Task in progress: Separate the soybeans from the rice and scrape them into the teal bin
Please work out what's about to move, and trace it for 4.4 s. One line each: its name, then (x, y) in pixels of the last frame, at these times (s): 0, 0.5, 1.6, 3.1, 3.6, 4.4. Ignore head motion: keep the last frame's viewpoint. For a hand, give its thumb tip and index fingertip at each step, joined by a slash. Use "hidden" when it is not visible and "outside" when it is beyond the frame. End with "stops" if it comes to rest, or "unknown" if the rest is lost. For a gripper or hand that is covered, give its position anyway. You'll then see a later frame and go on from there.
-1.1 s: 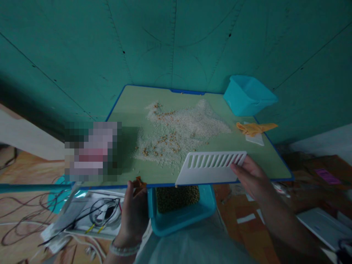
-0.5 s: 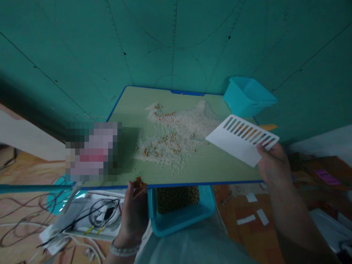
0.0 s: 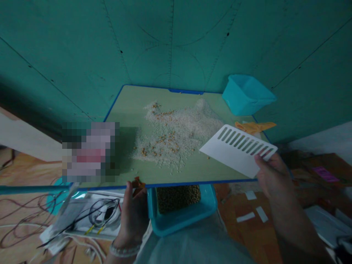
white slotted plastic scraper: (238, 150) (238, 172) (230, 143) (232, 128) (226, 129) (224, 139)
left hand: (136, 183)/(155, 175) (146, 181)/(165, 177) (137, 185)/(155, 175) stops
right hand: (253, 153)/(255, 146) (257, 175)/(255, 165) (245, 146)/(247, 137) (245, 132)/(250, 125) (238, 131)/(242, 125) (237, 141)/(239, 133)

